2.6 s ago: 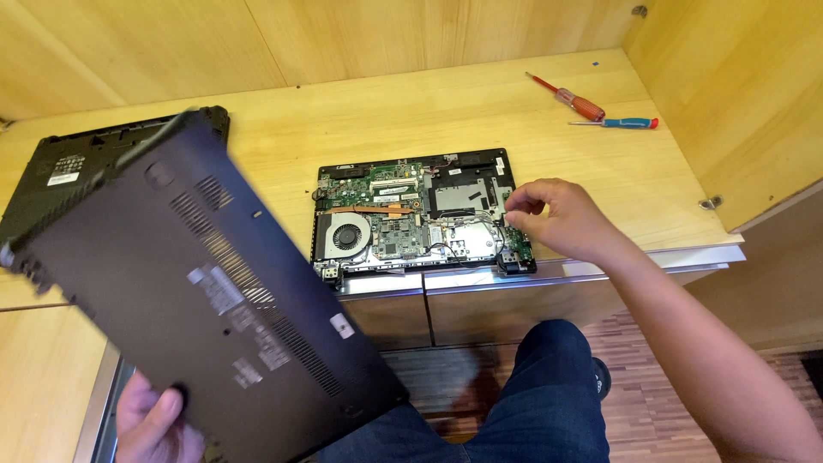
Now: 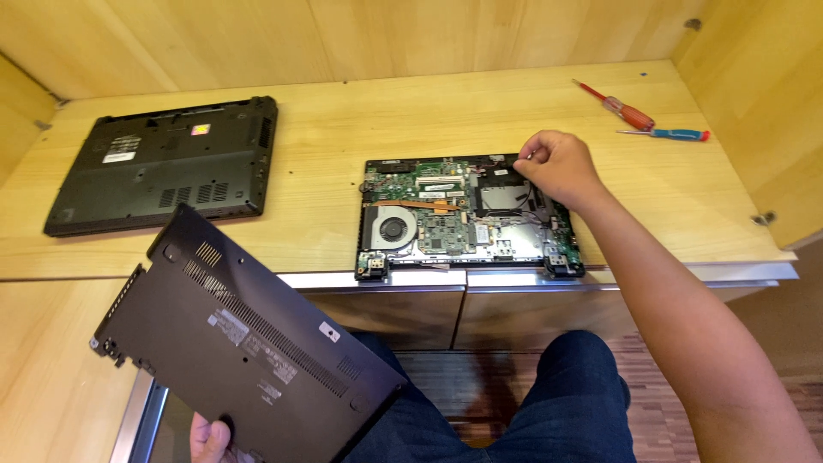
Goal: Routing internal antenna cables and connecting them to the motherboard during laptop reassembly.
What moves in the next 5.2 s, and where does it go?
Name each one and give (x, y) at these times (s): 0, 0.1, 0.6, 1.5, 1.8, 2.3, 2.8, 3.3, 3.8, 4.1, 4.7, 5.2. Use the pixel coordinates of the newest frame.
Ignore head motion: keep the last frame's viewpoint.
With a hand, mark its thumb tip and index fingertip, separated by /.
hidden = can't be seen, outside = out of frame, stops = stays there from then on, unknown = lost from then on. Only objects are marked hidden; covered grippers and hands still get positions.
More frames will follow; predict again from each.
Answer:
black laptop bottom cover: (244, 345) (233, 339) (173, 184) (204, 168) (210, 161) (206, 157) (206, 157) (206, 157) (165, 167) (158, 171) (91, 183) (88, 191)
closed black laptop: (167, 161) (167, 161) (167, 161) (167, 161) (167, 161) (167, 161) (167, 161) (167, 161) (179, 142) (178, 153) (117, 166) (114, 168)
thin black cable: (540, 197) (538, 202) (549, 175) (516, 137) (512, 136) (507, 143) (518, 146) (541, 119) (534, 96) (522, 108) stops
left hand: (216, 427)/(212, 383) (205, 418)/(201, 373) (157, 222)/(151, 233) (209, 217)/(185, 225) (209, 221)/(182, 208) (298, 141)/(307, 133) (341, 138)/(360, 124) (340, 152)/(360, 150) (283, 144)/(283, 131) (267, 174)/(252, 131) (182, 205)/(194, 173) (195, 203)/(194, 168)
right hand: (519, 163)/(521, 159) (518, 150)/(521, 147) (545, 125)/(550, 120) (539, 98)/(537, 95) (531, 90)/(530, 89) (517, 82)/(517, 76) (523, 107)/(514, 98) (576, 94)/(572, 67) (572, 96)/(565, 83) (557, 100)/(553, 93) (557, 107)/(555, 100) (555, 107)/(551, 99)

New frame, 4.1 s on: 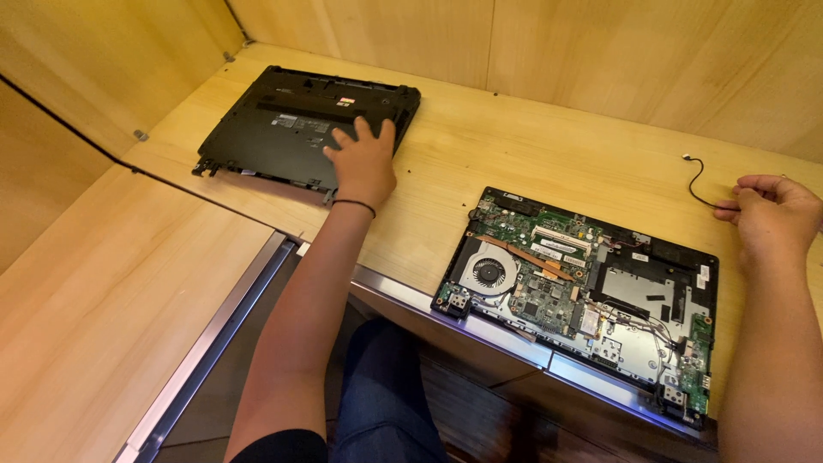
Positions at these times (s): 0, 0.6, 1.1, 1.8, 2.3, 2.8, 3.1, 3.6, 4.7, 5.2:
black laptop bottom cover: (293, 135) (240, 127) (236, 132) (229, 128) (243, 115) stops
closed black laptop: (315, 126) (263, 120) (261, 119) (252, 128) stops
thin black cable: (692, 186) (687, 189) (684, 189) (679, 187) (692, 186) (689, 185) (710, 176) stops
small white ribbon cable: hidden (374, 82) (374, 82) (374, 82) (374, 82) (448, 109) (512, 131) (586, 226) (615, 209) (456, 253)
left hand: (384, 166)/(385, 121) (301, 169)/(321, 143) (313, 170)/(323, 138) (257, 187)/(286, 163) (397, 107)/(391, 83) (401, 99)/(397, 82) (501, 134)/(510, 125) (578, 210)/(581, 209) (438, 290)/(449, 275) (429, 289)/(435, 278)
right hand: (743, 190)/(742, 180) (737, 194)/(738, 185) (735, 195)/(734, 184) (729, 196)/(723, 184) (744, 190)/(745, 176) (742, 194)/(735, 181) (772, 203)/(786, 172) (586, 235)/(580, 237) (601, 221)/(601, 214) (461, 263)/(465, 258)

